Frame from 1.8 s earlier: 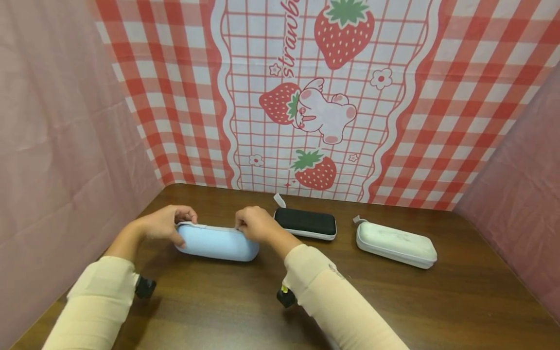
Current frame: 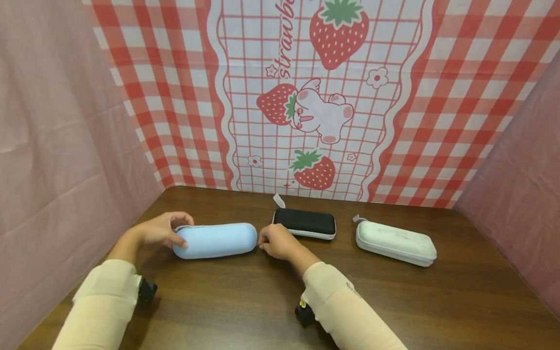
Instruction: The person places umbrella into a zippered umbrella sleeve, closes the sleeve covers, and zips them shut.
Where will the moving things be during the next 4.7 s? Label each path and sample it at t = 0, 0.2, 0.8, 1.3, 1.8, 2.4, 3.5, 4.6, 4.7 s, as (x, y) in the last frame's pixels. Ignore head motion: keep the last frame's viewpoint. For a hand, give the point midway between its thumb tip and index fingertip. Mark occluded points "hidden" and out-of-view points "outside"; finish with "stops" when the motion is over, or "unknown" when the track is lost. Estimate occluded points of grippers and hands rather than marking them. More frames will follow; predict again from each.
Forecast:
light blue zippered umbrella case: (214, 240) (214, 239) (215, 238) (214, 236) (215, 236) (215, 236) (213, 235) (220, 229) (221, 227)
right hand: (266, 245) (265, 243) (260, 246) (252, 247) (241, 250) (226, 255) (234, 238) (237, 225) (238, 224)

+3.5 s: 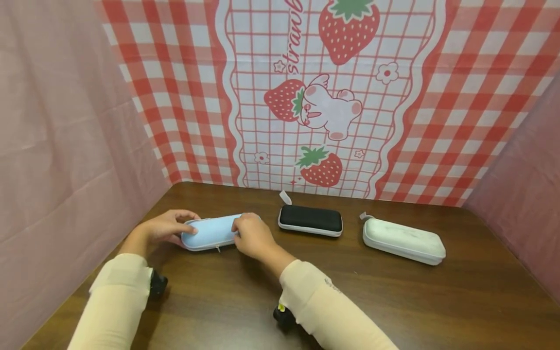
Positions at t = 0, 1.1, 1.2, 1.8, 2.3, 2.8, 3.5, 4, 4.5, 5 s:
light blue zippered umbrella case: (220, 231) (227, 225) stops
left hand: (206, 227) (209, 229) (214, 235) (221, 240) (221, 239) (219, 238) (199, 235) (191, 230) (194, 220) (201, 213)
right hand: (241, 234) (244, 222) stops

